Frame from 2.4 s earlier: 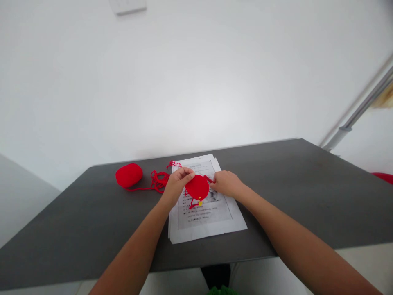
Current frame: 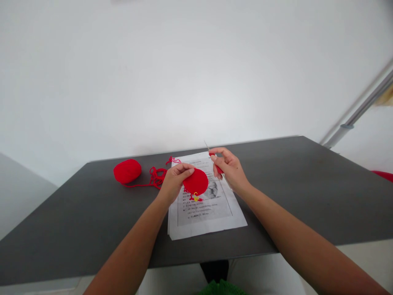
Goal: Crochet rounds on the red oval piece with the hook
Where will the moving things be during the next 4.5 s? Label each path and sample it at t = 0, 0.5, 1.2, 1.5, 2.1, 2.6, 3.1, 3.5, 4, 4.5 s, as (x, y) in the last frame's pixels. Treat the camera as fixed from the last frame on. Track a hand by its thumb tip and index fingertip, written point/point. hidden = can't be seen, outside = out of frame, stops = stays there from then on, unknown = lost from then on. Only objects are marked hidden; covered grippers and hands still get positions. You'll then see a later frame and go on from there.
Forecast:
red-handled crochet hook: (214, 160) (227, 162) (223, 164) (223, 165) (224, 166) (224, 167) (226, 165) (224, 164) (219, 167) (216, 171)
right hand: (213, 156)/(208, 153) (220, 151)/(218, 163) (215, 154)/(215, 169) (214, 155)/(215, 169) (215, 155)/(215, 171) (213, 159)/(216, 174) (215, 155)/(217, 170) (215, 153)/(217, 168) (214, 156)/(205, 164) (200, 171)/(198, 172)

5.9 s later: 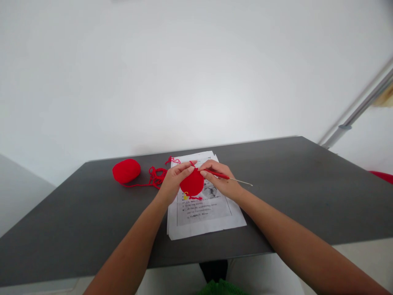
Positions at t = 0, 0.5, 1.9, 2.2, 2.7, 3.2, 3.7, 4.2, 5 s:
red-handled crochet hook: (217, 175) (215, 181) (219, 168) (220, 170) (214, 177) (211, 180) (210, 184) (206, 183) (216, 170)
left hand: (194, 167)/(197, 162) (199, 178)/(199, 167) (196, 177)/(196, 168) (196, 176)/(195, 168) (192, 174)/(194, 169) (194, 175)/(197, 169) (196, 172)/(197, 165) (194, 171)/(192, 162) (189, 173)/(190, 170)
right hand: (202, 172)/(200, 174) (203, 178)/(195, 176) (206, 172)/(202, 172) (205, 173)/(200, 174) (202, 177)/(197, 179) (201, 178)/(196, 180) (201, 180)/(193, 179) (197, 177)/(192, 177) (203, 173)/(200, 173)

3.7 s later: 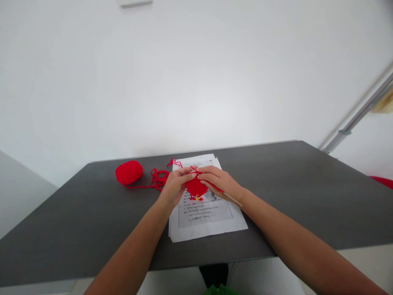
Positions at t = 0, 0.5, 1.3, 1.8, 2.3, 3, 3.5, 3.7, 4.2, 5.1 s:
red crocheted oval piece with yellow stitch marker: (196, 185) (194, 182) (190, 181) (193, 189) (192, 185) (197, 186) (191, 192) (190, 192) (181, 189) (177, 190)
red-handled crochet hook: (212, 187) (208, 186) (218, 173) (214, 179) (218, 175) (208, 186) (214, 183) (213, 184) (215, 183) (219, 177)
left hand: (198, 175)/(199, 168) (196, 174)/(195, 165) (191, 175)/(192, 173) (195, 181)/(194, 176) (196, 177)/(197, 168) (199, 173)/(196, 162) (197, 182)/(202, 172) (198, 182)/(202, 171) (190, 179)/(194, 167) (185, 184)/(194, 175)
right hand: (203, 183)/(196, 181) (199, 179)/(195, 179) (205, 175)/(202, 176) (203, 180)/(197, 180) (203, 175)/(199, 175) (199, 180)/(195, 179) (201, 181)/(200, 181) (200, 184)/(197, 184) (201, 184)/(197, 182) (201, 180)/(199, 180)

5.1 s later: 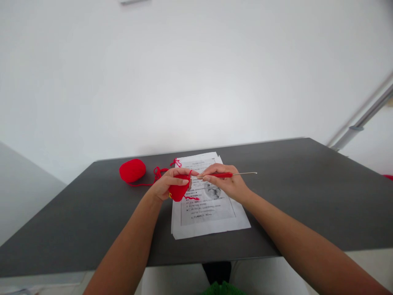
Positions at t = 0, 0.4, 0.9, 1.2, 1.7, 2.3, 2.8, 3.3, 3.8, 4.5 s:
red crocheted oval piece with yellow stitch marker: (179, 188) (177, 189) (185, 188) (189, 189) (194, 186) (193, 187) (193, 190) (194, 190) (193, 187) (196, 185)
red-handled crochet hook: (220, 175) (222, 174) (220, 177) (214, 183) (217, 174) (219, 171) (223, 171) (221, 177) (216, 183) (215, 184)
left hand: (187, 182)/(196, 174) (186, 182)/(194, 176) (193, 181)/(191, 177) (198, 182)/(196, 174) (197, 175)/(196, 170) (196, 178)/(197, 171) (197, 181)/(199, 174) (197, 181)/(199, 174) (196, 178)/(197, 171) (198, 175)/(198, 166)
right hand: (203, 178)/(201, 178) (205, 179)/(203, 179) (203, 178)/(201, 178) (201, 183)/(197, 181) (204, 174)/(202, 174) (206, 171)/(205, 173) (209, 172)/(209, 175) (207, 177)/(205, 180) (204, 182)/(201, 184) (203, 181)/(201, 180)

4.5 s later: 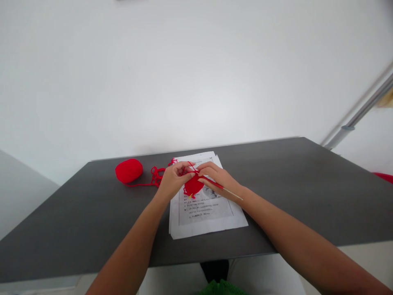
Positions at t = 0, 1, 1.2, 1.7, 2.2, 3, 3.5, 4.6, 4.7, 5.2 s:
red crocheted oval piece with yellow stitch marker: (193, 184) (194, 182) (189, 178) (186, 177) (188, 189) (190, 186) (193, 183) (186, 187) (183, 186) (175, 185)
left hand: (196, 175)/(196, 165) (195, 173)/(194, 166) (190, 171)/(192, 164) (187, 173)/(191, 172) (190, 180)/(191, 175) (194, 178)/(195, 168) (194, 175)/(195, 163) (193, 179)/(196, 166) (190, 178)/(195, 165) (185, 177)/(191, 167)

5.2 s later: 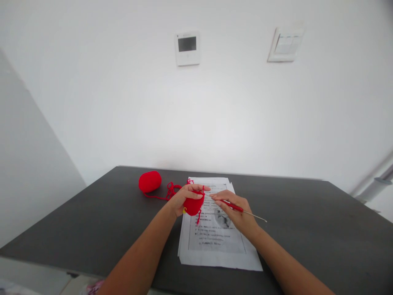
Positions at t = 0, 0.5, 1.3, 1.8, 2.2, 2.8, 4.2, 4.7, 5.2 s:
red crocheted oval piece with yellow stitch marker: (193, 204) (192, 205) (191, 205) (198, 207) (201, 208) (203, 205) (204, 208) (207, 210) (207, 207)
red-handled crochet hook: (232, 206) (233, 206) (233, 205) (235, 202) (230, 209) (231, 203) (232, 209) (225, 210) (227, 209)
left hand: (203, 198)/(209, 189) (201, 200)/(206, 192) (199, 201)/(204, 195) (206, 202)/(204, 198) (210, 204)/(211, 194) (209, 197)/(210, 191) (208, 202)/(211, 196) (209, 202)/(213, 197) (214, 200)/(212, 192)

